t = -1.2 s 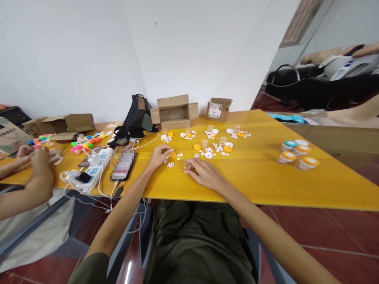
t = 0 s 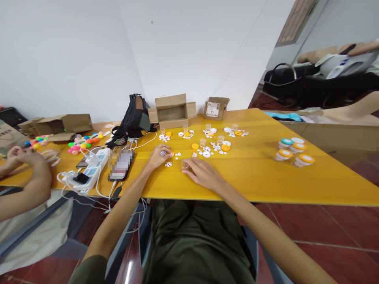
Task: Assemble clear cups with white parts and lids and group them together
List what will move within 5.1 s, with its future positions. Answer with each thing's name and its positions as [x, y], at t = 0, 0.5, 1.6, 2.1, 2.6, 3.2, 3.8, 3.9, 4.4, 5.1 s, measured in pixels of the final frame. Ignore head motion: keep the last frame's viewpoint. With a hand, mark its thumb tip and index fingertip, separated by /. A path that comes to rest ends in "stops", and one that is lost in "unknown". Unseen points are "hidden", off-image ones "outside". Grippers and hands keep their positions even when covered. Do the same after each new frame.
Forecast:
clear plastic cup: [185, 166] [185, 165] [187, 163] [188, 161] stops
orange round lid: [170, 155] [170, 155] [170, 154] [171, 155] [179, 165] [182, 170] stops
left hand: [172, 155]/[171, 155] [171, 148]/[170, 150] [173, 157]/[173, 157] [174, 155]/[173, 157] [182, 167]/[180, 169] [181, 173]/[183, 175] [174, 157]/[174, 160] [172, 156]/[172, 159] [170, 153]/[171, 156] [177, 154]/[179, 156]
right hand: [184, 170]/[181, 167] [184, 171]/[180, 166] [186, 168]/[183, 163] [187, 165]/[184, 163] [189, 164]/[187, 161] [190, 168]/[183, 167] [184, 174]/[181, 175] stops

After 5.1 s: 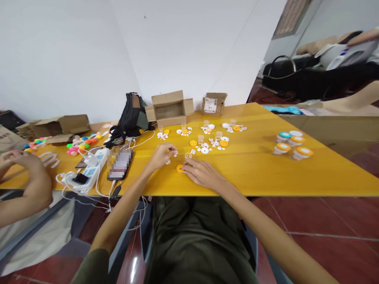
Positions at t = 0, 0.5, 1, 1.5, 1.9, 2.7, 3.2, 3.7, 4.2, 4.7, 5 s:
clear plastic cup: [188, 157] [188, 157] [188, 157] [188, 157] [188, 157] hidden hidden hidden hidden [188, 152] [178, 150]
small white gear: [176, 152] [179, 168] [180, 166] [180, 167] [180, 167] [180, 167] [180, 167] hidden hidden hidden hidden
left hand: [176, 152]/[177, 154] [178, 171]/[184, 163] [178, 174]/[180, 159] [174, 172]/[179, 161] [172, 155]/[175, 154] [172, 157]/[176, 160] [170, 160]/[170, 163] [176, 166]/[178, 169] [179, 167]/[181, 169] [182, 173]/[181, 172] [181, 174]/[180, 172]
right hand: [183, 172]/[180, 172] [187, 174]/[185, 174] [181, 169]/[178, 168] [182, 171]/[178, 168] [183, 168]/[180, 167] [181, 155]/[178, 159] [179, 157]/[176, 159] [179, 158]/[179, 162] [183, 162]/[181, 166] [188, 157]/[182, 161] [179, 152]/[170, 152]

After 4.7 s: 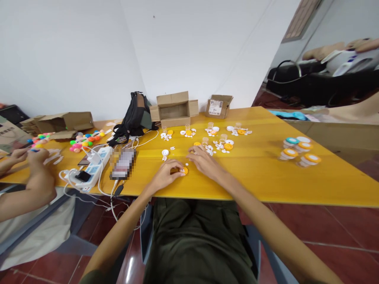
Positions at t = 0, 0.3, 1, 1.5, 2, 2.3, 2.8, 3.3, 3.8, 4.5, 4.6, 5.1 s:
clear plastic cup: [191, 153] [181, 150] stops
right hand: [191, 158]/[184, 162] [182, 153]/[173, 152] [187, 164]/[185, 169] [189, 166]/[191, 170] [189, 165]/[189, 166] [194, 163]/[194, 166] [194, 164]/[190, 169] [189, 168]/[187, 173] stops

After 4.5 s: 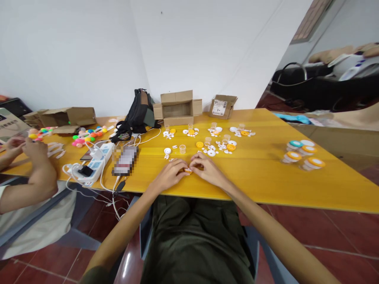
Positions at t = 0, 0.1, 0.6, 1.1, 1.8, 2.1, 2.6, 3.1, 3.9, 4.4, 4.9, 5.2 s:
left hand: [189, 173]/[189, 173] [189, 173]/[189, 173] [189, 172]/[189, 172] [173, 159]/[176, 158] [172, 153]/[174, 158] [175, 155]/[176, 159] [187, 166]/[188, 170] [186, 167]/[187, 171] stops

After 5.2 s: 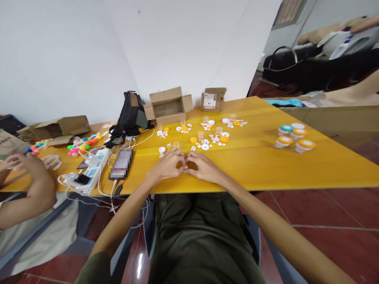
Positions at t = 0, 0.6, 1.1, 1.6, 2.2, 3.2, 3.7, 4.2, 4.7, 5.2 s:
white round disc: [162, 149] [162, 149] [162, 149] [162, 150] [177, 158] [183, 163] stops
left hand: [182, 167]/[183, 169] [164, 160]/[168, 158] [161, 158]/[163, 154] [161, 152]/[163, 148] [178, 160]/[180, 155] [184, 168]/[186, 160] [185, 171]/[184, 161] [185, 168]/[184, 163] [188, 164]/[185, 160] [187, 165]/[185, 158]
right hand: [184, 170]/[183, 168] [184, 170]/[182, 168] [184, 169]/[183, 167] [184, 169]/[183, 166] [181, 174]/[182, 161] [182, 173]/[182, 160] [184, 166]/[181, 161] [185, 166]/[182, 163] [184, 164]/[181, 160] [185, 165]/[182, 160]

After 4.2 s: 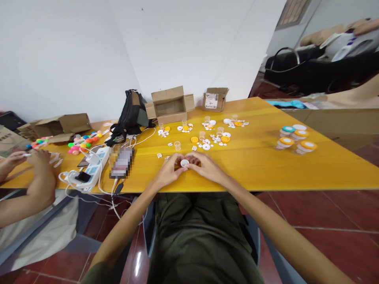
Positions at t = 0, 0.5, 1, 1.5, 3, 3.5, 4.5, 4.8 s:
left hand: [186, 168]/[185, 163] [189, 163]/[186, 159] [188, 164]/[186, 157] [188, 165]/[187, 159] [164, 160]/[165, 154] [168, 159]/[168, 158] [165, 159]/[167, 155] [167, 158]/[167, 160]

